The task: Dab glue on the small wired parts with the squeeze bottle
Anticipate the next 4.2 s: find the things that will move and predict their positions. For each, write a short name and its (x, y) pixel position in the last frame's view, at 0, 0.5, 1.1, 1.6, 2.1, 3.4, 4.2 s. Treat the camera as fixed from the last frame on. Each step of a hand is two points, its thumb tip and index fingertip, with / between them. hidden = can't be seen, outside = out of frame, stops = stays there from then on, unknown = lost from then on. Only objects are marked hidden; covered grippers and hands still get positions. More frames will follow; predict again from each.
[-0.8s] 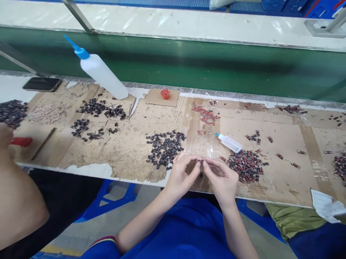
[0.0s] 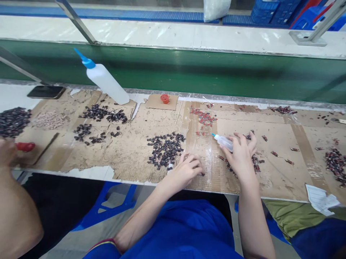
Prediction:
small clear squeeze bottle with teal tip: (225, 142) (223, 143) (223, 161) (219, 160) (221, 160) (220, 148) (220, 148)
small black part: (202, 174) (198, 161) (199, 160) (199, 160) (199, 160) (195, 158) (190, 154)
left hand: (196, 171)/(204, 175) (194, 162)/(198, 161) (196, 160)/(199, 158) (196, 161)/(198, 159) (195, 161)/(198, 160) (189, 158)/(196, 157) (185, 157)/(191, 152)
right hand: (222, 144)/(227, 140) (218, 146)/(222, 143) (219, 158)/(220, 162) (213, 158)/(215, 165) (216, 158)/(217, 162) (200, 133)/(199, 134) (195, 156)/(195, 152)

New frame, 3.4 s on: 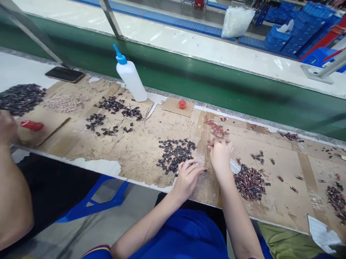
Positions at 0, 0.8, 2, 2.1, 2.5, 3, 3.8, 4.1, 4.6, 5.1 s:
small clear squeeze bottle with teal tip: (234, 165) (234, 165) (234, 165) (234, 165) (232, 161) (261, 181) (238, 186) (235, 184) stops
small black part: (205, 170) (206, 169) (234, 176) hidden hidden hidden hidden hidden hidden hidden
left hand: (199, 170)/(206, 170) (201, 170)/(208, 167) (220, 179)/(219, 162) (211, 167)/(212, 153) (194, 148)/(199, 149) (193, 149)/(192, 151) (206, 176)/(209, 174) (207, 176)/(209, 172) (206, 176)/(207, 175) (206, 176)/(208, 175)
right hand: (210, 146)/(209, 146) (212, 171)/(211, 167) (241, 177)/(237, 172) (252, 174)/(249, 169) (229, 163)/(231, 161) (254, 176)/(251, 174) (232, 180)/(229, 179) (229, 178)/(227, 179) stops

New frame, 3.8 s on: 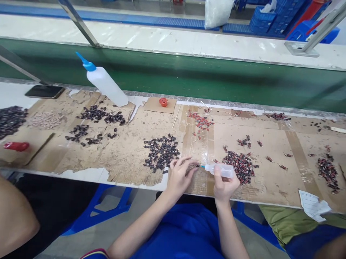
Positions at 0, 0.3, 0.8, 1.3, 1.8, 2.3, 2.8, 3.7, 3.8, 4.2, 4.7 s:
small clear squeeze bottle with teal tip: (221, 170) (219, 169) (220, 167) (219, 167) (216, 148) (220, 148) (223, 149) stops
small black part: (197, 165) (198, 167) (198, 166) (199, 166) (196, 166) (192, 165) (191, 162) (190, 161) (190, 161) (193, 162) (195, 164)
left hand: (194, 167)/(197, 164) (195, 167)/(196, 162) (195, 167)/(195, 166) (195, 166)/(196, 166) (194, 166)/(195, 166) (190, 165)/(192, 164) (190, 165)/(190, 162) (190, 164)/(188, 161) (190, 164)/(188, 161) (191, 166)/(190, 162) (196, 169)/(191, 162)
right hand: (215, 166)/(216, 166) (214, 165)/(214, 166) (215, 164)/(215, 165) (214, 163)/(213, 165) (215, 148)/(230, 144) (200, 136)/(200, 137) (203, 143)/(206, 147) (203, 149)/(201, 151) (199, 151)/(198, 152) (195, 159)/(197, 164) (196, 163)/(197, 167)

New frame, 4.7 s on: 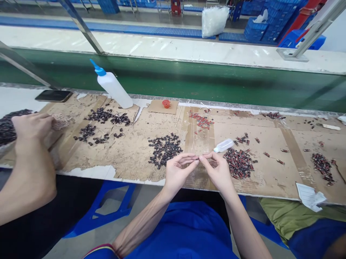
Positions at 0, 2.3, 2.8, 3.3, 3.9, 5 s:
bunch of small red wired parts: (202, 121) (201, 120) (196, 120) (199, 143) (199, 143) (202, 142)
right hand: (199, 156)/(200, 161) (200, 135)/(200, 132) (197, 141)/(198, 140) (194, 123)/(188, 122) (212, 127)/(203, 122) (226, 149)/(220, 143)

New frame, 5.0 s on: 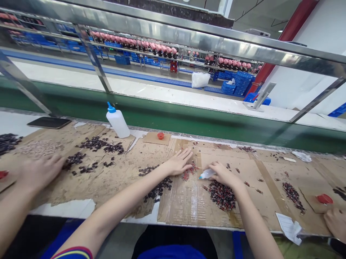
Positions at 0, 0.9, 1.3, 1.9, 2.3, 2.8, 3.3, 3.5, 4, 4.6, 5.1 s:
small clear squeeze bottle with teal tip: (207, 174) (213, 186) (223, 179) (217, 189) (217, 190) (218, 190) (215, 192) (215, 191) (216, 190) (212, 193) (213, 193)
bunch of small red wired parts: (189, 171) (189, 181) (189, 181) (189, 187) (188, 184) stops
left hand: (192, 165)/(193, 153) (180, 150)/(186, 148) (188, 164)/(190, 165) (199, 193)/(200, 172) (168, 158)/(171, 158) (176, 165)/(179, 166) (168, 169)/(167, 171) (174, 171)/(173, 176) (179, 196)/(186, 195) (177, 196)/(180, 193) (177, 194)/(184, 194)
right hand: (210, 178)/(205, 172) (209, 185)/(208, 175) (220, 177)/(218, 173) (221, 188)/(217, 185) (223, 187)/(217, 185) (221, 186)/(216, 185) (219, 187)/(215, 187) (221, 187)/(216, 187) (220, 185)/(215, 185) (211, 188)/(209, 190) (214, 188)/(210, 190)

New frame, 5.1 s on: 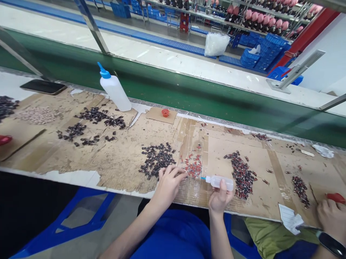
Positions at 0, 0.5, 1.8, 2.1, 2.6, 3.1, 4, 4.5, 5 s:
small clear squeeze bottle with teal tip: (220, 183) (220, 182) (208, 183) (209, 184) (217, 184) (213, 175) (210, 173) stops
small black part: (186, 178) (188, 182) (188, 181) (189, 181) (189, 181) (188, 181) (189, 174) (195, 175) (193, 178)
left hand: (182, 177)/(189, 177) (182, 180)/(187, 181) (184, 181)/(187, 180) (184, 181)/(187, 180) (184, 181)/(187, 181) (184, 182)/(188, 181) (186, 176)/(190, 174) (191, 177)/(195, 175) (192, 180)/(194, 181)
right hand: (222, 178)/(217, 179) (221, 179)/(216, 179) (207, 178)/(204, 182) (207, 179)/(204, 183) (217, 179)/(212, 185) (207, 178)/(206, 177) (201, 174)/(196, 168) (199, 175)/(197, 173) (194, 178)/(194, 176)

